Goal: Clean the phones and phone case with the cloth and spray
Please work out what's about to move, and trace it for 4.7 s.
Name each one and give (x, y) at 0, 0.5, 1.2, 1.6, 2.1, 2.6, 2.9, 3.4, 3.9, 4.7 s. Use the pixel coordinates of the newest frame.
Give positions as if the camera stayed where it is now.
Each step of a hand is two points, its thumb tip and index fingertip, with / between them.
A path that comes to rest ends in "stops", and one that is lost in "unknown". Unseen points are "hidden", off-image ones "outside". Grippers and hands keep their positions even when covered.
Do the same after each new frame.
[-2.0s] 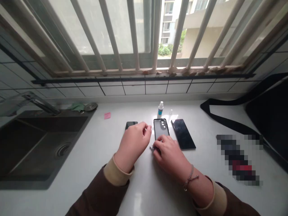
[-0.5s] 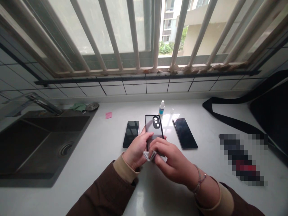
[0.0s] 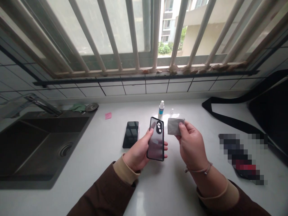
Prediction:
translucent phone case with black rim: (156, 139) (162, 148) (152, 135) (152, 137) (158, 143) (149, 132) (153, 137) (156, 139) (152, 136) (153, 136)
small gray cleaning cloth: (176, 127) (163, 128) (150, 145) (160, 138) (160, 131) (150, 151) (172, 127) (159, 128) (169, 132) (157, 136)
left hand: (152, 128)/(164, 134) (160, 134)/(169, 136) (145, 123)/(160, 131) (148, 124)/(161, 131) (156, 130)/(164, 132) (145, 122)/(155, 127) (149, 125)/(161, 131) (155, 130)/(160, 127) (148, 124)/(160, 129) (153, 127)/(155, 125)
right hand: (180, 121)/(176, 120) (167, 133)/(160, 127) (156, 148)/(149, 148) (166, 133)/(161, 132) (167, 135)/(159, 131) (156, 153)/(149, 153) (176, 123)/(171, 119) (164, 137)/(155, 130) (173, 125)/(167, 124) (163, 136)/(157, 136)

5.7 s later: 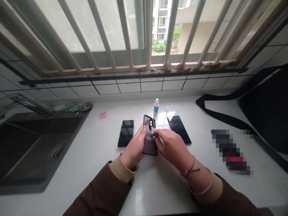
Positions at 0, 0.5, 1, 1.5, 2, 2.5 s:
translucent phone case with black rim: (144, 131) (142, 130) (148, 133) (156, 147) (156, 147) (154, 143)
small gray cleaning cloth: (154, 133) (150, 144) (150, 144) (158, 131) (160, 132) (160, 130)
right hand: (158, 137)/(153, 136) (153, 147)/(149, 147) (152, 140)/(149, 141) (159, 133)/(155, 128) (162, 133)/(157, 129) (164, 132)/(160, 132)

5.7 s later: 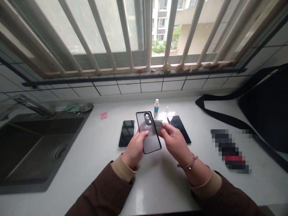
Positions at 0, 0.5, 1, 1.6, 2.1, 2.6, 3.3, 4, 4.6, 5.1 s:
translucent phone case with black rim: (148, 132) (148, 132) (147, 131) (155, 143) (154, 140) (150, 133) (132, 131) (134, 132) (123, 127) (153, 145)
small gray cleaning cloth: (159, 127) (153, 135) (171, 120) (159, 123) (158, 123) (152, 126) (148, 134) (160, 126) (149, 144) (160, 120)
right hand: (158, 127)/(154, 125) (152, 134)/(147, 134) (172, 120)/(168, 118) (166, 128)/(158, 123) (165, 129)/(155, 122) (161, 133)/(151, 124) (151, 138)/(145, 133) (161, 127)/(158, 124) (150, 142)/(147, 142) (164, 128)/(158, 119)

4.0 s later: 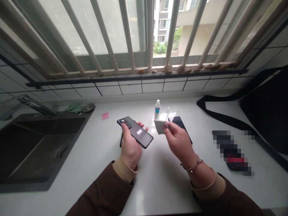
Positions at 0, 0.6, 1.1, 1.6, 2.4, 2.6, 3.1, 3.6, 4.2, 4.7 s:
translucent phone case with black rim: (135, 132) (125, 127) (154, 146) (142, 134) (152, 150) (150, 143) (137, 134) (142, 136) (140, 133) (152, 143)
small gray cleaning cloth: (161, 127) (150, 144) (161, 121) (146, 139) (154, 125) (148, 131) (139, 147) (142, 141) (146, 134) (156, 122)
left hand: (121, 123)/(134, 121) (124, 122)/(121, 120) (153, 128)/(158, 130) (135, 120)/(147, 124) (151, 128)/(161, 134) (145, 125)/(153, 126) (127, 120)/(143, 125) (135, 122)/(147, 128) (130, 120)/(146, 123) (153, 129)/(154, 124)
right hand: (162, 128)/(159, 125) (151, 142)/(148, 143) (165, 128)/(159, 119) (154, 144)/(143, 138) (162, 132)/(155, 122) (155, 140)/(145, 129) (152, 152)/(136, 150) (155, 146)/(139, 139) (156, 142)/(143, 132) (162, 134)/(154, 121)

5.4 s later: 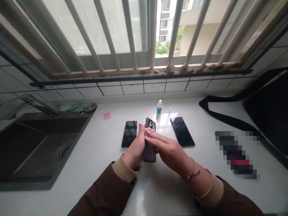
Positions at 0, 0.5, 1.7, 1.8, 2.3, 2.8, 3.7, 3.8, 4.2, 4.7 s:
translucent phone case with black rim: (150, 140) (136, 129) (151, 136) (151, 136) (151, 142) stops
small gray cleaning cloth: (147, 132) (147, 152) (163, 129) (162, 130) (161, 130) (154, 129) (156, 133) (156, 132) (154, 132) (157, 132)
left hand: (143, 123)/(156, 130) (123, 118)/(141, 121) (157, 136)/(147, 130) (155, 137)/(148, 131) (157, 130)/(158, 129) (151, 126)/(150, 131) (154, 128)/(153, 129) (152, 127)/(153, 128) (149, 126)/(151, 129) (152, 128)/(154, 130)
right hand: (158, 143)/(144, 137) (156, 156)/(143, 147) (167, 125)/(163, 124) (166, 127)/(162, 126) (165, 128)/(160, 127) (158, 134)/(160, 132) (161, 130)/(158, 131) (164, 127)/(161, 130) (157, 133)/(159, 135) (159, 133)/(156, 131)

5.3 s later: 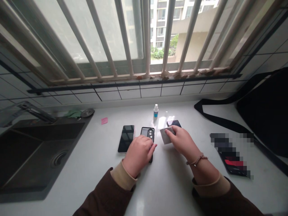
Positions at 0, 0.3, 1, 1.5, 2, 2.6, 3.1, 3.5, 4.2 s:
translucent phone case with black rim: (148, 139) (148, 141) (150, 144) (142, 134) stops
small gray cleaning cloth: (166, 136) (170, 136) (171, 138) (170, 133) (162, 133) (162, 134) (155, 129) (145, 147) (153, 132)
large black smartphone: (176, 125) (176, 128) (176, 133) (173, 137) (161, 140) (155, 145) (155, 152) (147, 140) (153, 150)
left hand: (156, 145)/(155, 148) (159, 149)/(158, 148) (156, 163)/(159, 146) (154, 162)/(159, 146) (151, 134)/(158, 131) (144, 130)/(161, 132) (150, 136)/(166, 144) (140, 130)/(156, 137) (147, 132)/(161, 137)
right hand: (166, 130)/(167, 133) (171, 131)/(172, 133) (171, 131)/(171, 131) (171, 128)/(170, 130) (163, 129)/(159, 129) (165, 127)/(162, 129) (162, 136)/(153, 129) (151, 155)/(140, 153) (156, 144)/(146, 136)

